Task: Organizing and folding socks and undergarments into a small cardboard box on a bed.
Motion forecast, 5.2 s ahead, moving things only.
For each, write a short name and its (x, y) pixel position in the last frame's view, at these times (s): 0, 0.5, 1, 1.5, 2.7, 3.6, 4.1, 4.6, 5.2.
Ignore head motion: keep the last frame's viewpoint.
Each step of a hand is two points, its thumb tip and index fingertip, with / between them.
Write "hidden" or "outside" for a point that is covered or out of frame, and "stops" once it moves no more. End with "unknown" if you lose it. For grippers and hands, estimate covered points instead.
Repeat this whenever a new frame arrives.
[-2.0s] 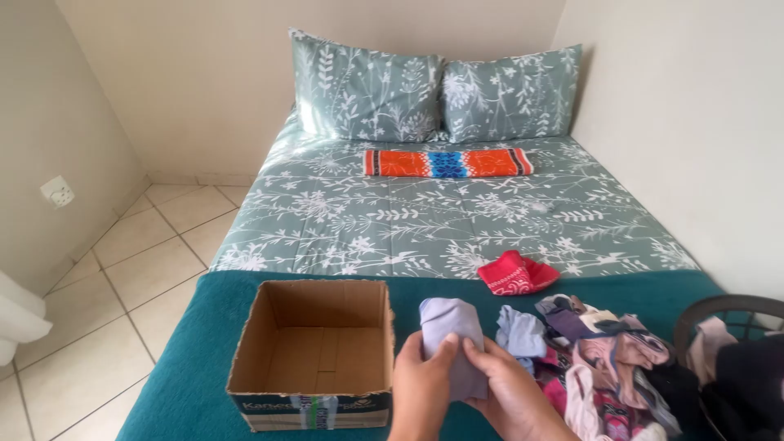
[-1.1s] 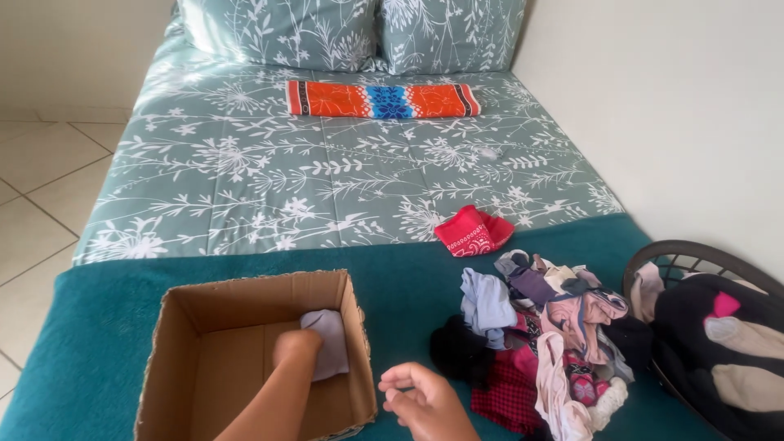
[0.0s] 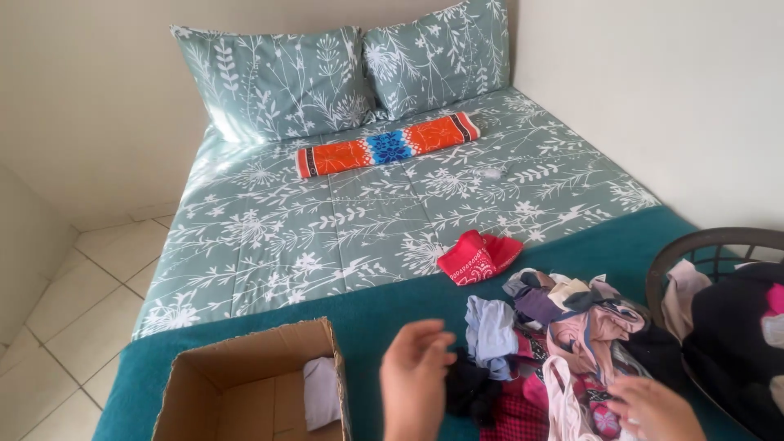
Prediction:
cream underwear: (571, 293) (597, 274) (603, 293) (689, 313) (268, 374) (330, 414) stops
mauve-brown underwear: hidden hidden (582, 293) (582, 293) (582, 293) (582, 293) (582, 293) (582, 293) (564, 286)
left hand: (442, 342)/(441, 326) (511, 329)/(509, 308) (522, 349)/(525, 337) (583, 364)/(582, 349) (241, 372)/(248, 371) (307, 404)/(300, 408) (324, 390)/(333, 405) (458, 309)/(463, 306) (481, 316)/(485, 313)
right hand: (627, 415)/(612, 399) (560, 287)/(568, 264) (599, 293)/(607, 290) (735, 314)/(722, 307) (439, 410)/(435, 403) (409, 419)/(406, 420) (452, 389)/(444, 390) (578, 319)/(574, 319) (570, 293)/(586, 281)

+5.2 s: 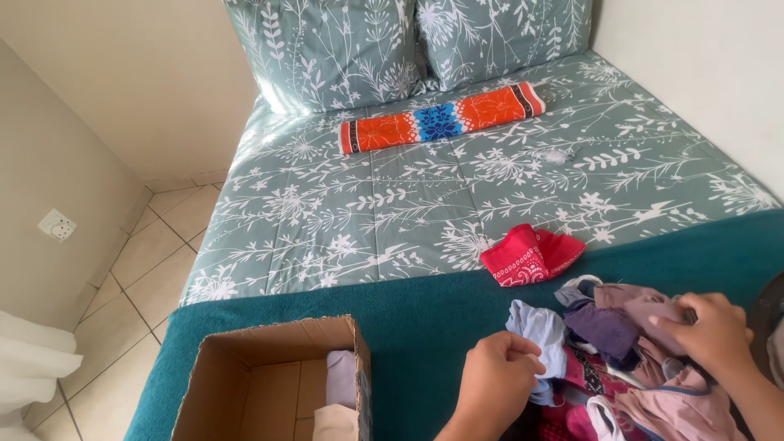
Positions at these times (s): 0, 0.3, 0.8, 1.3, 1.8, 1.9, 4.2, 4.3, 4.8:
mauve-brown underwear: (646, 314) (606, 325) (444, 413) outside (352, 427) (346, 431) (330, 423) stops
lilac-pink underwear with white tag: (711, 334) (711, 334) (711, 334) (711, 334) (711, 334) (711, 334) (449, 328) (429, 342) (381, 394)
left hand: (529, 364)/(535, 359) (587, 376)/(577, 357) (443, 406)/(454, 376) (285, 417)/(301, 407) (341, 427)/(333, 418) (332, 434)/(324, 427) (441, 353)/(453, 341) (410, 374)/(421, 360) (334, 420)/(338, 410)
right hand: (652, 323)/(677, 310) (613, 332)/(620, 317) (473, 401)/(483, 356) outside/(382, 433) outside outside unknown

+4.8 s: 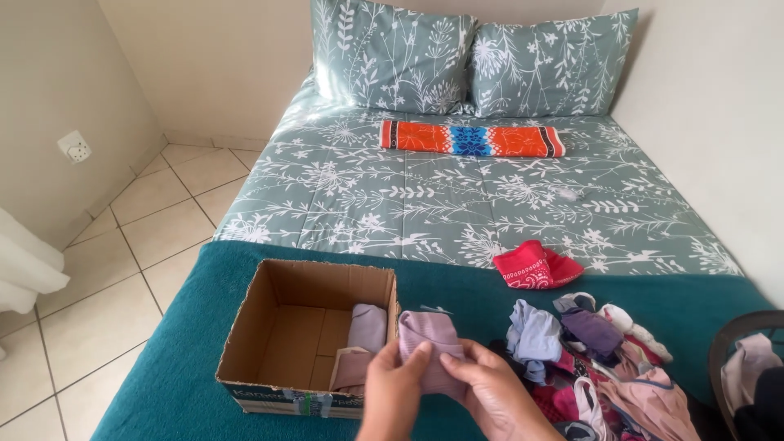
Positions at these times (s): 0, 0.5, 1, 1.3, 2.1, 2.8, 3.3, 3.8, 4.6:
lilac-pink underwear with white tag: (430, 348) (379, 380) (362, 374) stops
dark purple underwear: (592, 332) (592, 332) (592, 332) (592, 332) (611, 329) (486, 352) (280, 308) (322, 332) (325, 331)
left hand: (423, 345)/(419, 341) (368, 373)/(357, 372) (371, 376)/(355, 366) (416, 279)/(406, 283) (546, 302)/(540, 302) (495, 354)/(481, 324) (281, 298)/(280, 302) (319, 324)/(308, 336) (329, 295)/(330, 289)
right hand: (451, 351)/(440, 343) (431, 357)/(424, 357) (447, 351)/(441, 353) (567, 325)/(569, 322) (608, 330)/(622, 324) (487, 329)/(488, 313) (409, 300)/(403, 302) (392, 317)/(389, 322) (431, 323)/(425, 325)

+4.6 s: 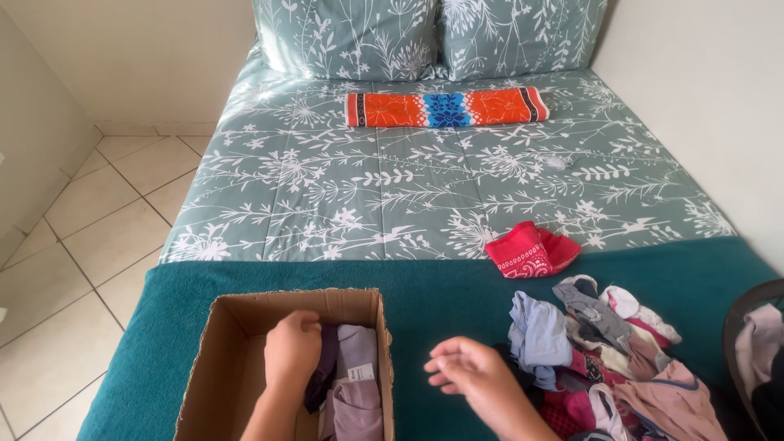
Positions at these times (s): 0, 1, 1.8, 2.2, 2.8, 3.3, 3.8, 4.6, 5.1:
light blue underwear: (539, 334) (539, 334) (563, 308) (532, 338) (455, 351) (394, 359) (274, 390) (293, 385) (315, 345)
left hand: (316, 329)/(317, 320) (478, 289)/(479, 272) (536, 317)/(517, 289) (523, 320)/(515, 310) (440, 333)/(455, 325) (374, 349)/(384, 346) (261, 375)/(261, 365) (297, 343)/(295, 345) (320, 328)/(320, 314)
right hand: (444, 357)/(435, 357) (573, 340)/(570, 336) (586, 304)/(564, 287) (556, 343)/(533, 308) (488, 340)/(441, 339) (406, 370)/(404, 356) (399, 364)/(387, 367) (299, 354)/(303, 357) (393, 348)/(395, 351)

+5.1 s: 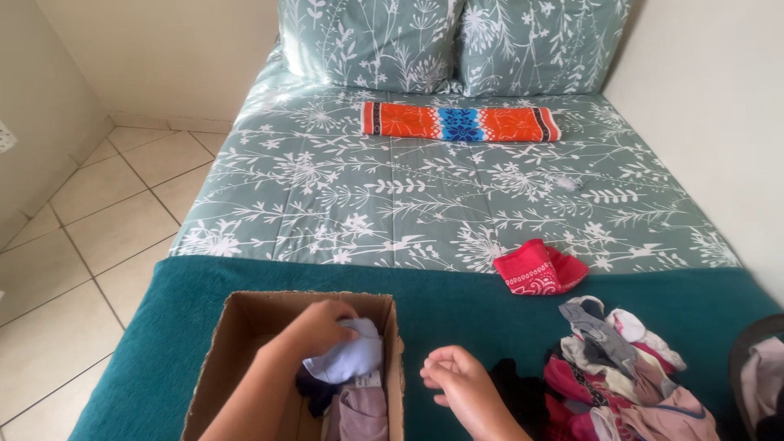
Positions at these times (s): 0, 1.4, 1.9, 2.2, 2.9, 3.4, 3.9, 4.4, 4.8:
light blue underwear: (347, 352) (376, 360) stops
pink patterned fleece sock: (579, 386) (579, 386) (579, 386) (598, 394) (633, 410) outside outside outside outside
left hand: (355, 336)/(354, 321) (414, 325)/(419, 327) (471, 384)/(487, 393) outside outside outside (589, 428)/(590, 395) (689, 379)/(675, 336) outside

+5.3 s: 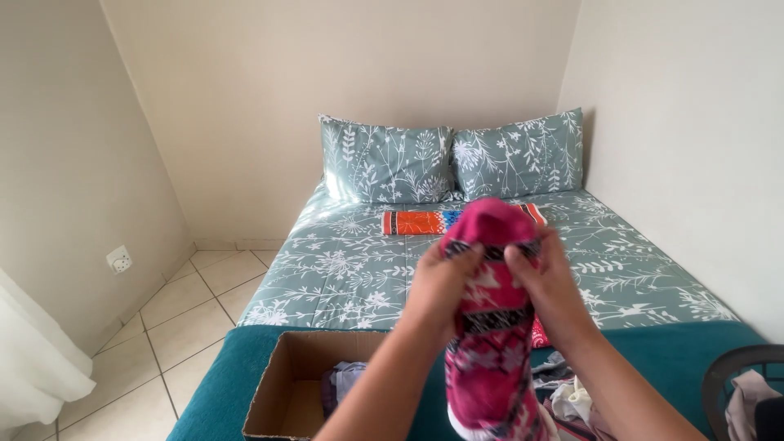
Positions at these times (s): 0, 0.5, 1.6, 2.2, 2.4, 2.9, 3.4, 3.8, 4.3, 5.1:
pink patterned fleece sock: (484, 321) (444, 361) (298, 362) (292, 405) (281, 405) (293, 419) (304, 420) stops
pink patterned fleece sock: (494, 306) (448, 352) (271, 337) (277, 382) (272, 383) (294, 406) (300, 410) stops
dusty rose underwear: (607, 431) (607, 431) (607, 431) (607, 431) (607, 431) (607, 431) (607, 431) (633, 428) (675, 383) (424, 440)
left hand: (479, 246)/(482, 234) (369, 290)/(377, 297) (246, 359)/(258, 361) (308, 396)/(306, 380) (305, 415)/(302, 375) (297, 421)/(300, 380) (413, 387)/(411, 368) (503, 435)/(506, 422) (545, 405)/(542, 398) (412, 436)/(427, 423)
right hand: (514, 244)/(524, 233) (453, 342)/(432, 304) (295, 357)/(311, 311) (298, 415)/(324, 372) (304, 421)/(313, 383) (315, 418)/(315, 398) outside outside/(642, 423) (737, 373)/(696, 360) (432, 438)/(419, 437)

